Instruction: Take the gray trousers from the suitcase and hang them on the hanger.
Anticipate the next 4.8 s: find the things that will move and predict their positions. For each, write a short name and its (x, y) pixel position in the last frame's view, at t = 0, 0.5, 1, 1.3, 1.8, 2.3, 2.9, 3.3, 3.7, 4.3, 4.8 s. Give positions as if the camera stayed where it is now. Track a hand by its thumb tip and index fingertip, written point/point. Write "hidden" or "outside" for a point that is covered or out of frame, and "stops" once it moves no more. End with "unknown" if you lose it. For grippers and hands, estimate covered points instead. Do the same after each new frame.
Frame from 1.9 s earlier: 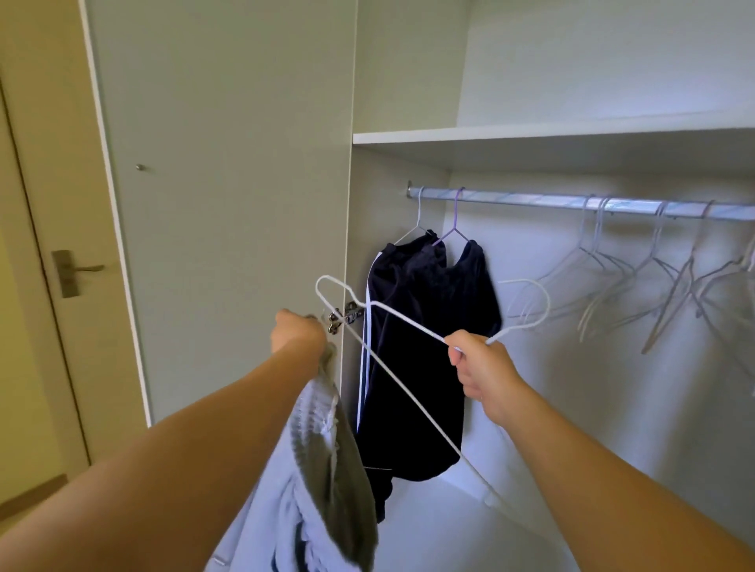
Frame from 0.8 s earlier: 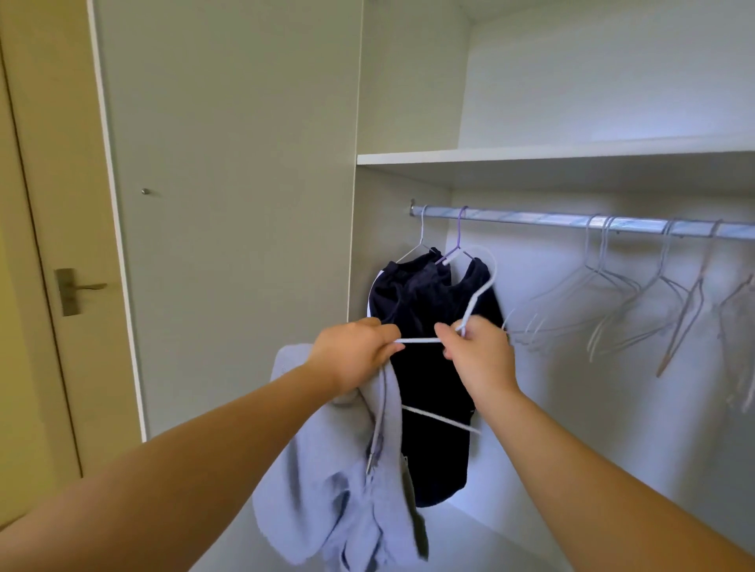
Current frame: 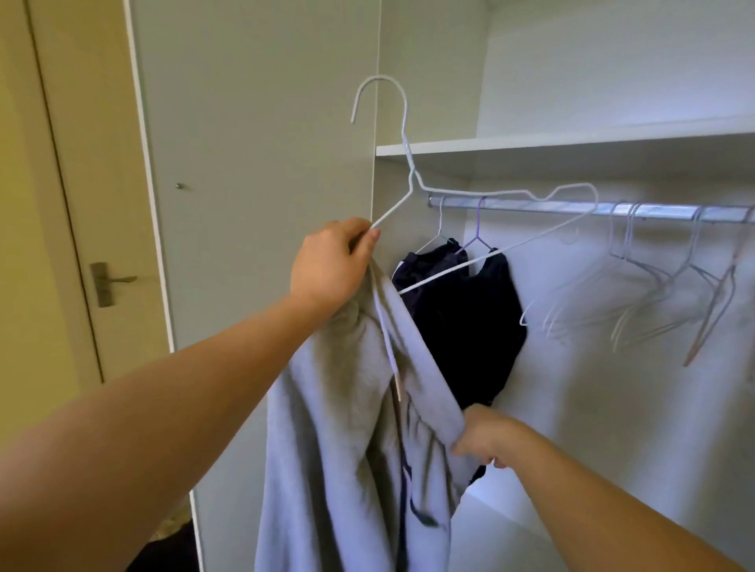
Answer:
gray trousers: (360, 430) (333, 436) (348, 444) (386, 420) (405, 467) (374, 445) (401, 452) (461, 500) (513, 465) (476, 380) (485, 304)
white wire hanger: (436, 224) (377, 331) (374, 345) (418, 316) (428, 331) (426, 331) (433, 327) (464, 369) (505, 348) (503, 283) (503, 224)
left hand: (370, 220)/(370, 231) (332, 313)/(310, 322) (331, 330)/(327, 335) (364, 301)/(357, 310) (374, 307)/(377, 309) (396, 283)/(402, 279) (386, 295)/(381, 297) (427, 336)/(415, 320) (430, 337)/(440, 338) (442, 293)/(449, 293) (457, 238)/(462, 243)
right hand: (453, 450)/(456, 448) (501, 383)/(506, 384) (480, 365)/(483, 371) (481, 330)/(486, 321) (467, 331)/(506, 352) (449, 332)/(484, 359) (473, 335)/(493, 351) (493, 382)/(499, 386) (516, 384)/(517, 393) (499, 299)/(504, 311) (500, 227)/(498, 239)

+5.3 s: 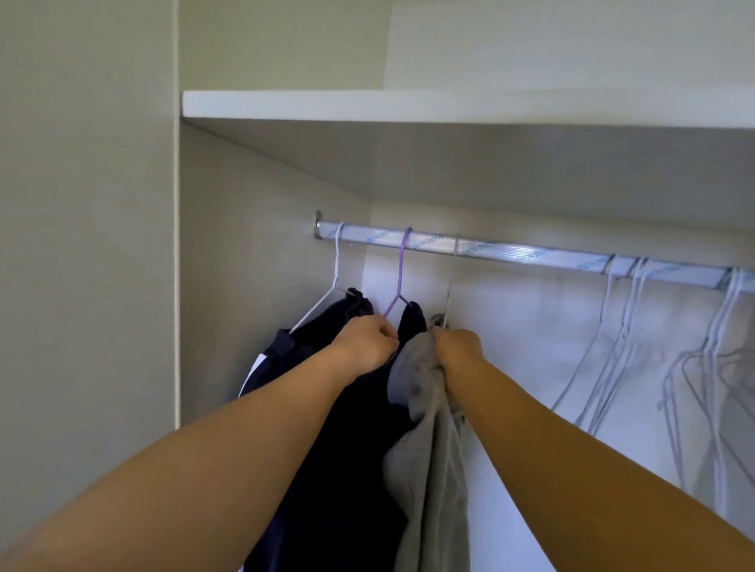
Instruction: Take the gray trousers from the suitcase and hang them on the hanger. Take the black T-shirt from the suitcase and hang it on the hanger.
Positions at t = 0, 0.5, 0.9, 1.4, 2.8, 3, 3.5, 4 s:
gray trousers: (427, 454) (434, 475) (497, 477) (497, 477) hidden hidden hidden hidden
white wire hanger: (446, 321) (453, 331) (512, 376) hidden hidden hidden hidden hidden
left hand: (392, 340)/(397, 342) (378, 360)/(380, 341) (348, 564)/(351, 531) unknown
right hand: (432, 331)/(438, 344) (431, 355)/(440, 359) (409, 538)/(427, 565) unknown

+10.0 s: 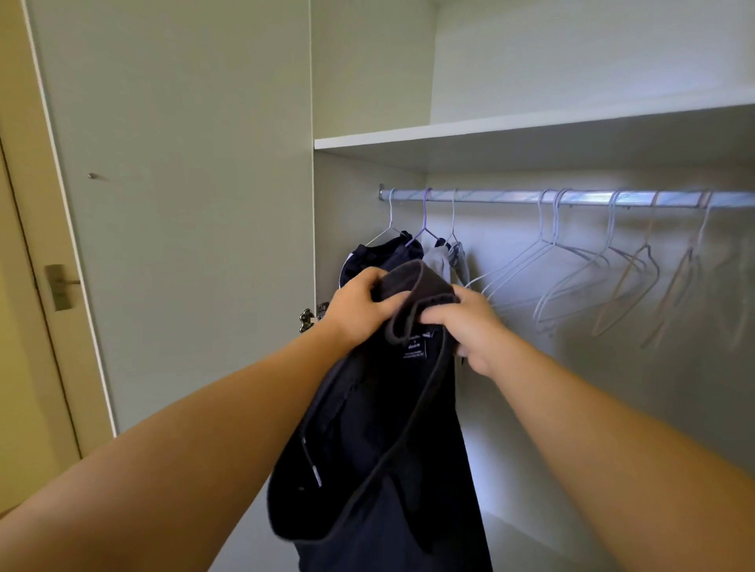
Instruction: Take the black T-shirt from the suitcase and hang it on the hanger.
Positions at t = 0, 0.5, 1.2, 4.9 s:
black garment with yellow print: (383, 436) (397, 409) (359, 423) (503, 356)
left hand: (412, 294)/(397, 287) (338, 345)/(339, 346) (285, 272)/(293, 276) (518, 276)/(514, 283)
right hand: (418, 317)/(420, 303) (436, 274)/(448, 258) (495, 317)/(489, 309) (740, 286)/(747, 294)

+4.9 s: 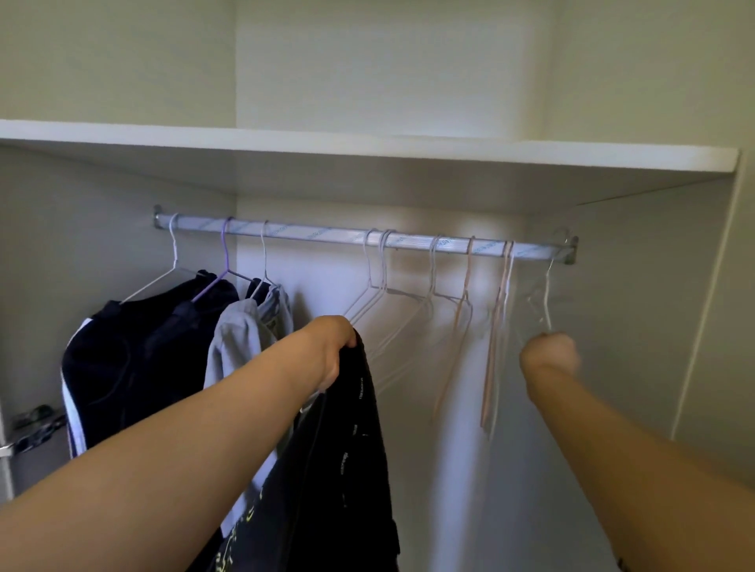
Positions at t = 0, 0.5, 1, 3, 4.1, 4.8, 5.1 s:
black garment with yellow print: (330, 472) outside outside outside hidden outside hidden
cream flat hanger with metal hook: (545, 330) (549, 419) outside outside outside outside outside

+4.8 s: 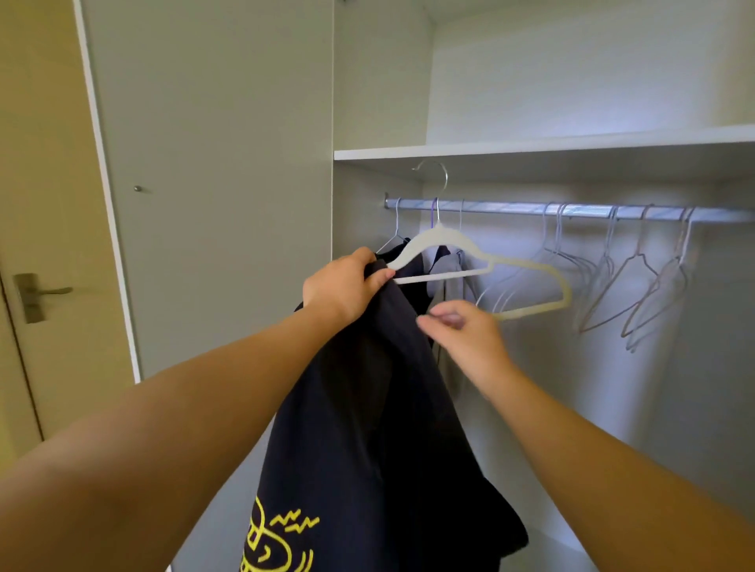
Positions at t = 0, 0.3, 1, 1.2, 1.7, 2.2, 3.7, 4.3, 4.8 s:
black garment with yellow print: (372, 442) (362, 443) (341, 405) (361, 406) (364, 418) (334, 458) (368, 418) (345, 448) (320, 444)
cream flat hanger with metal hook: (446, 274) (467, 319) (464, 356) (461, 363) (478, 370) (480, 389) (449, 344) (460, 328) (409, 258)
left hand: (390, 261)/(371, 266) (403, 292)/(389, 292) (400, 337)/(372, 291) (364, 352)/(362, 330) (325, 247)/(334, 248) (313, 272)/(314, 272) (405, 263)/(394, 260) (417, 282)/(397, 286) (357, 240)/(339, 242)
right hand: (417, 322)/(423, 317) (456, 269)/(501, 257) (491, 294)/(476, 306) (495, 302)/(478, 314) (509, 304)/(501, 332) (467, 318)/(494, 351) (446, 265)/(451, 297) (455, 291)/(475, 284) (366, 354)/(364, 346)

